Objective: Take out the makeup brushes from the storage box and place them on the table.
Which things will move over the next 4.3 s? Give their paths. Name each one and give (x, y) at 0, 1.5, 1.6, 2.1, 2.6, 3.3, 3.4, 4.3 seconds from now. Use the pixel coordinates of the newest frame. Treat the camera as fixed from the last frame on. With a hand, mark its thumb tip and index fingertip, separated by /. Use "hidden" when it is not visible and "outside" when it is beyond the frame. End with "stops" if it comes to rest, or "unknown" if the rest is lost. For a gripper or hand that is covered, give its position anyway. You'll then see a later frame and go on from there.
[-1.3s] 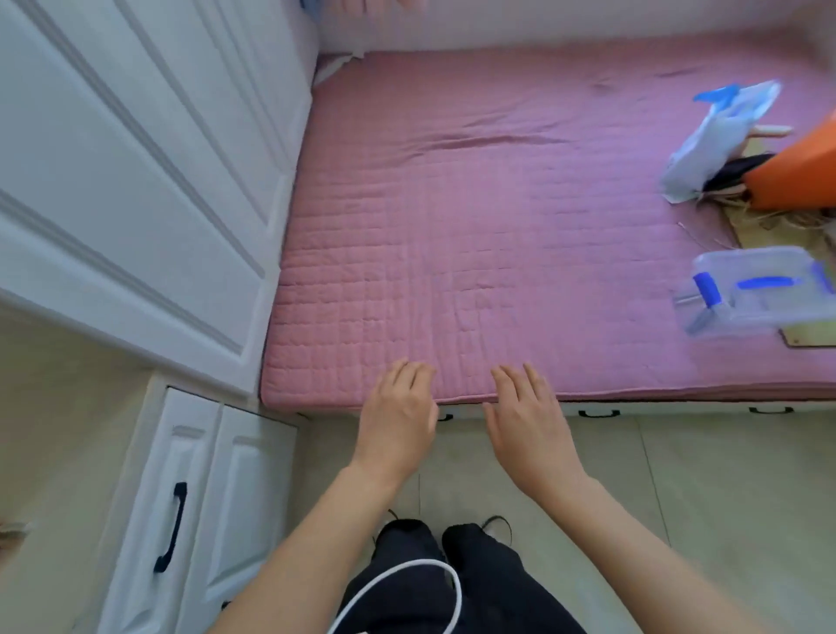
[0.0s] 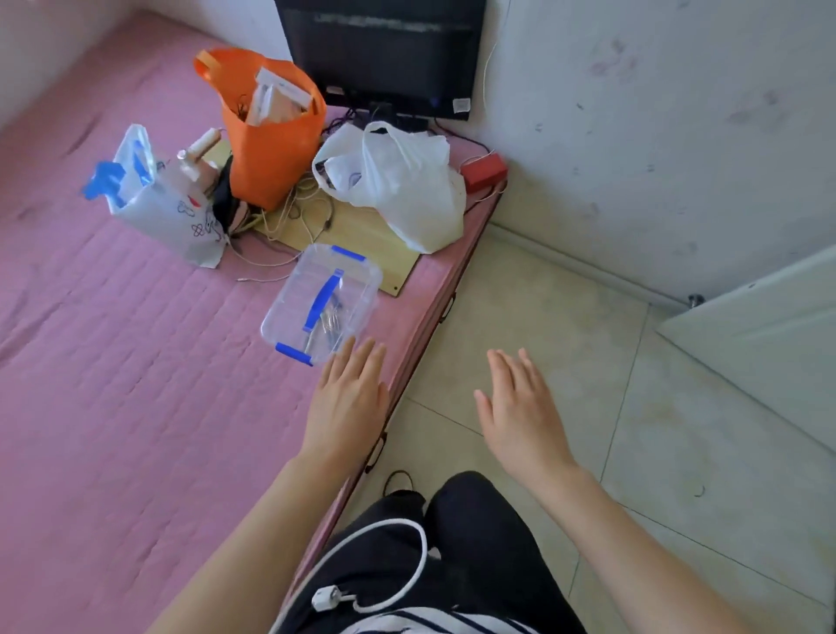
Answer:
left hand: (379, 382)/(377, 345) (309, 307)/(301, 298) (305, 311)/(296, 306) (295, 345)/(278, 361) (291, 341)/(294, 348) (285, 366)/(305, 359) (286, 366)/(305, 362) (331, 307)/(311, 296)
right hand: (479, 389)/(497, 349) (362, 233)/(353, 216) (356, 233)/(346, 218) (342, 250)/(338, 247) (345, 255)/(342, 251) (352, 250)/(359, 258) (355, 249)/(361, 257) (338, 295)/(320, 288)

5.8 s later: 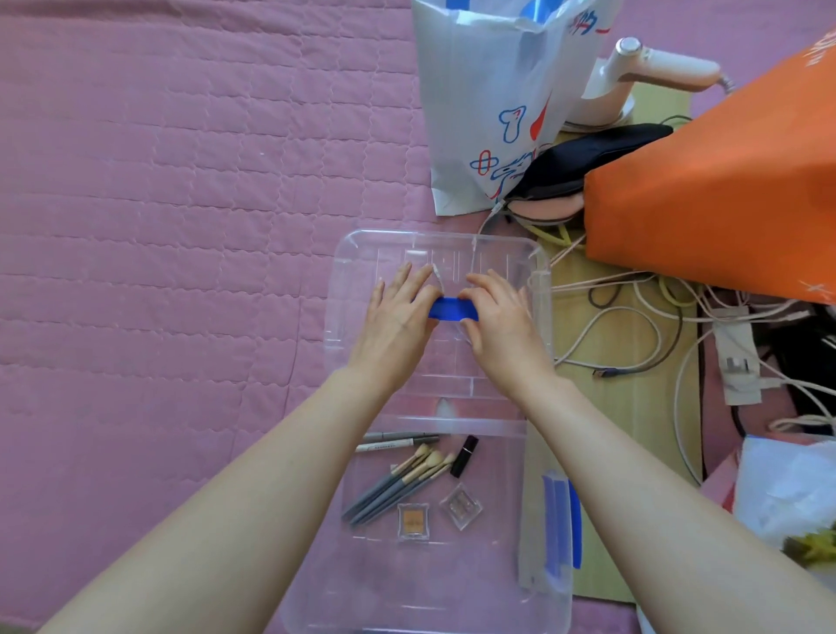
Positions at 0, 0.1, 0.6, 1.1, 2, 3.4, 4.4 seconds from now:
white makeup pen with dark cap: (392, 444) (392, 444) (392, 444) (392, 444) (392, 444) (392, 444) (407, 456)
small square orange eyeshadow: (413, 522) (413, 522) (413, 522) (413, 522) (413, 522) (408, 499) hidden
left hand: (430, 311)/(434, 299) (428, 314)/(431, 304) (413, 323)/(426, 306) (403, 317)/(408, 285) (388, 520)/(388, 501) (413, 501)/(424, 491) (376, 470)/(383, 457)
right hand: (468, 319)/(462, 296) (464, 322)/(458, 301) (462, 328)/(454, 312) (467, 328)/(469, 289) (446, 530)/(457, 477) (467, 500)/(469, 489) (455, 460)/(474, 448)

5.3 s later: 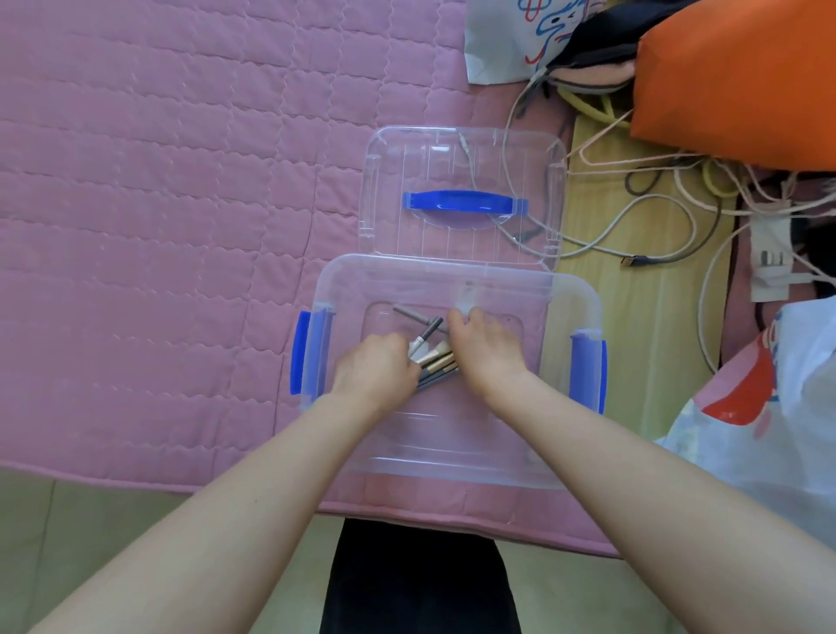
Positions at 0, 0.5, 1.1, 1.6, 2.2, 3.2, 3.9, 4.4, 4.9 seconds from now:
white makeup pen with dark cap: (418, 341) (401, 357) outside hidden hidden hidden hidden hidden hidden
slim gray makeup pencil: (428, 322) (483, 359) hidden hidden hidden hidden hidden hidden hidden
black lipstick tube: (496, 360) (514, 385) outside hidden hidden hidden hidden hidden hidden
left hand: (408, 355)/(398, 361) (411, 381)/(420, 405) outside unknown
right hand: (471, 335)/(460, 318) (486, 381)/(498, 391) unknown

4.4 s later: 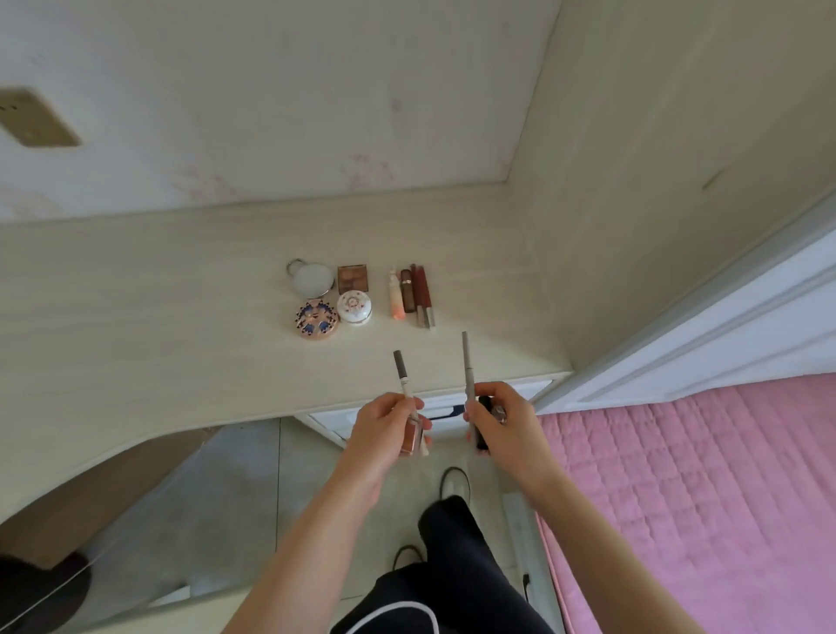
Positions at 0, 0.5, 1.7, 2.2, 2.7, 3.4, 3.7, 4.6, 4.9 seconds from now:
white makeup pen with dark cap: (409, 399) (458, 323) (448, 285) (431, 294) stops
slim gray makeup pencil: (469, 387) (497, 321) (439, 293) stops
black lipstick tube: (483, 424) (510, 337) (491, 295) (443, 278) stops
small square orange eyeshadow: (410, 437) (465, 351) (472, 315) (478, 310) (474, 305) (468, 302) (461, 301) stops
small square mauve eyeshadow: (499, 412) hidden hidden (487, 272) (479, 274) (469, 276) stops
left hand: (411, 403)/(423, 407) (465, 324)/(470, 328) (470, 296)/(476, 301) (472, 300)/(477, 299) (476, 296)/(472, 291) (459, 320)/(470, 300) (450, 325)/(461, 303) (427, 330)/(443, 303) (458, 380)/(485, 354)
right hand: (470, 405)/(466, 397) (502, 327)/(499, 325) (488, 284)/(484, 282) (472, 274)/(483, 261) (480, 276)/(477, 265) (468, 271)/(464, 264) (471, 267)/(469, 257) (488, 345)/(505, 323) (512, 413)/(546, 385)

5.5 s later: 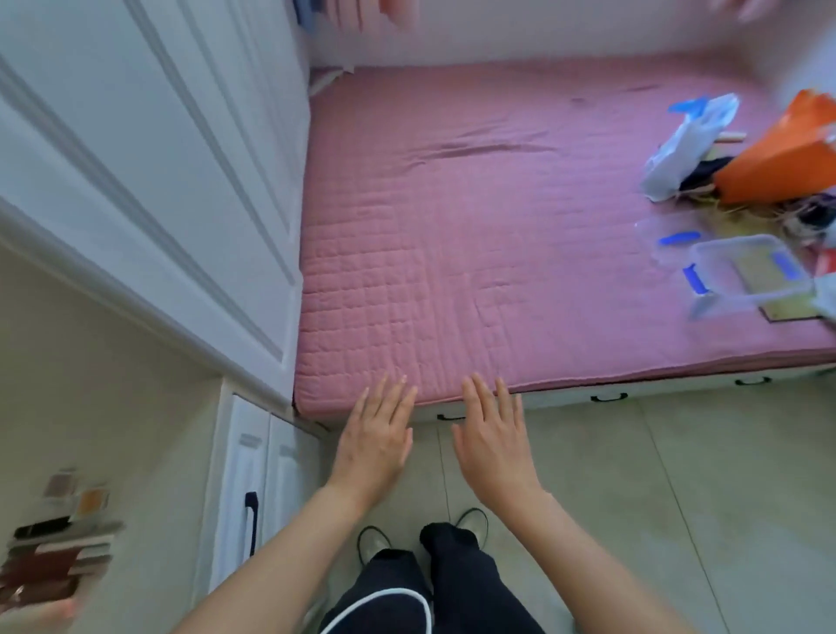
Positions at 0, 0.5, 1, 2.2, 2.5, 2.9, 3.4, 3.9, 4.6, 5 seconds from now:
left hand: (407, 437)/(410, 391) (625, 412)/(642, 375) outside outside outside outside outside (798, 259)/(782, 252) (705, 298)/(698, 298) (695, 298)/(688, 298)
right hand: (455, 425)/(469, 381) (697, 435)/(728, 410) outside outside outside outside outside (833, 251)/(823, 236) (731, 301)/(728, 307) (717, 298)/(719, 304)

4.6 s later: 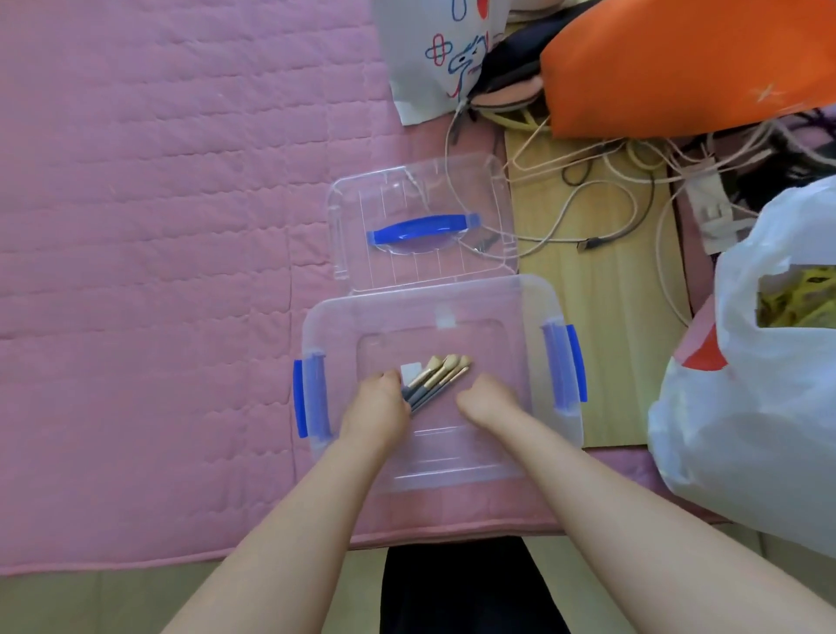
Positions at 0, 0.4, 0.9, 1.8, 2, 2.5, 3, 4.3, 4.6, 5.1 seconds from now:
bunch of gray-handled makeup brushes: (418, 379) (416, 379) (402, 371) (405, 362) (410, 364) (391, 351) (392, 356) hidden hidden hidden
bunch of gray-handled makeup brushes: (436, 386) (438, 386) (443, 384) (445, 377) (456, 372) (457, 353) (440, 349) hidden hidden hidden
left hand: (393, 398)/(395, 387) (399, 382)/(394, 375) (397, 377)/(389, 370) (410, 376)/(404, 374) (404, 377)/(399, 376) (389, 362)/(386, 363) (391, 369)/(390, 371) unknown
right hand: (465, 398)/(472, 399) (456, 376)/(470, 382) (461, 355)/(468, 381) (454, 358)/(453, 374) (464, 354)/(473, 362) (456, 352)/(460, 357) (435, 355)/(443, 360) unknown

